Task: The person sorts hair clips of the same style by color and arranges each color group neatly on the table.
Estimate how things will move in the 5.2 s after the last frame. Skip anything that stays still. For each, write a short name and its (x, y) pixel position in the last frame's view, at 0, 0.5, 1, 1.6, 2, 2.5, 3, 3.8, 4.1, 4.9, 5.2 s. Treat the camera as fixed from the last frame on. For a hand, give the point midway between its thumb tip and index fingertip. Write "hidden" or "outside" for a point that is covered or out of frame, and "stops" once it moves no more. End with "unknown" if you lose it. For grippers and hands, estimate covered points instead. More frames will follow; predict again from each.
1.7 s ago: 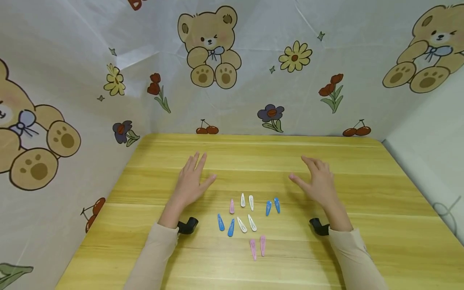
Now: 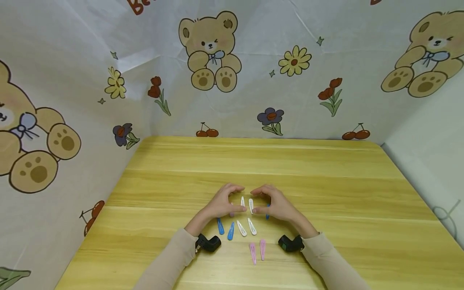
white snap hair clip: (242, 201) (243, 203) (243, 203) (242, 200) (241, 199) (226, 168) (231, 163) (231, 168) stops
white snap hair clip: (251, 205) (251, 205) (252, 206) (251, 205) (253, 202) (255, 169) (242, 160) (236, 166) stops
right hand: (255, 204) (253, 207) (254, 208) (253, 208) (255, 205) (258, 171) (244, 161) (238, 169) (238, 169) (242, 165) (251, 172)

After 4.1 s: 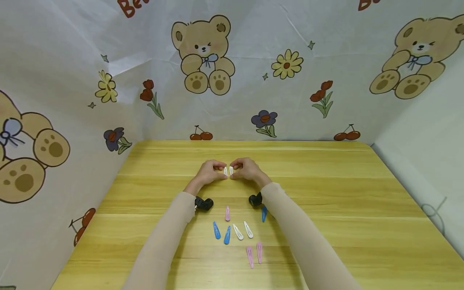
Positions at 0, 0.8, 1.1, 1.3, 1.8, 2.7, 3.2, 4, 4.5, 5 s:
white snap hair clip: (248, 230) (248, 230) (248, 230) (248, 230) (248, 230) (249, 229) (248, 230) (250, 222) (246, 165) (239, 160)
right hand: (233, 172) (237, 167) (246, 174) (250, 187) (252, 218) (250, 231) (248, 232) (251, 223) (247, 167) (241, 160)

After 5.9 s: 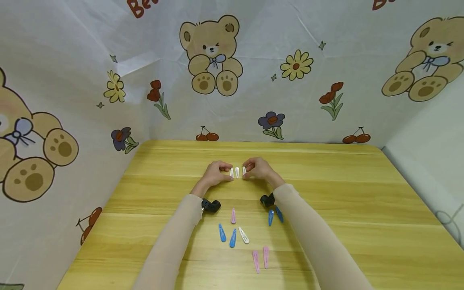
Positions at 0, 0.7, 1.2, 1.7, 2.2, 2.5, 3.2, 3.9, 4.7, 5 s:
white snap hair clip: (244, 236) (244, 236) (244, 236) (244, 236) (244, 236) (244, 236) (244, 235) (244, 234) (254, 191) (256, 162)
right hand: (246, 172) (246, 171) (245, 182) (242, 219) (242, 233) (243, 236) (244, 239) (245, 238) (256, 193) (257, 164)

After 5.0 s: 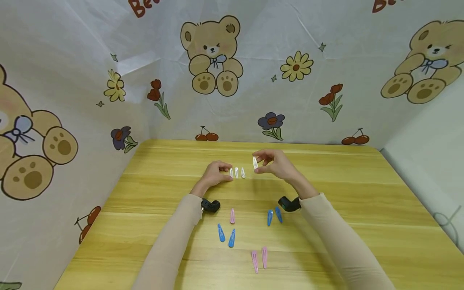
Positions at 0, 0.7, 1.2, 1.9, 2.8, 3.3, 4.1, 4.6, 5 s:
white snap hair clip: (255, 163) (249, 168) stops
left hand: (235, 173) (236, 174) (235, 174) (236, 173) (231, 180) (236, 205) (237, 214) stops
right hand: (256, 164) (252, 169) (251, 172) (250, 172) (267, 181) (268, 227) (256, 265) stops

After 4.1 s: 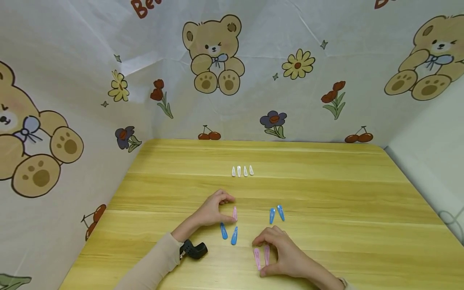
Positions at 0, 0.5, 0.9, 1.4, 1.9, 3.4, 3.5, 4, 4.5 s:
pink snap hair clip: (235, 213) (235, 214) (235, 214) (234, 213) (235, 213) (233, 183) stops
pink snap hair clip: (257, 259) (257, 259) (257, 258) (256, 258) (255, 256) (241, 180) (241, 180) (239, 183) (239, 184)
left hand: (239, 212) (239, 215) (239, 215) (239, 215) (240, 214) (237, 185) stops
right hand: (258, 262) (258, 263) (257, 262) (257, 262) (256, 260) (244, 181) (243, 182) (241, 184) (240, 185)

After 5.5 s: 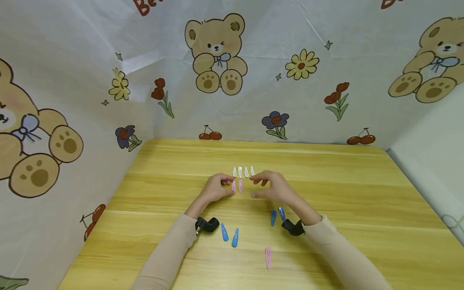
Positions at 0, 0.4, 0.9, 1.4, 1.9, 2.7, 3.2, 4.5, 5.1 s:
pink snap hair clip: (268, 258) (268, 258) (268, 258) (268, 258) (268, 258) (266, 260) (266, 251) (246, 177) (248, 182)
right hand: (253, 188) (269, 218) (275, 246) (272, 263) (270, 263) (266, 266) (267, 255) (248, 179) (249, 184)

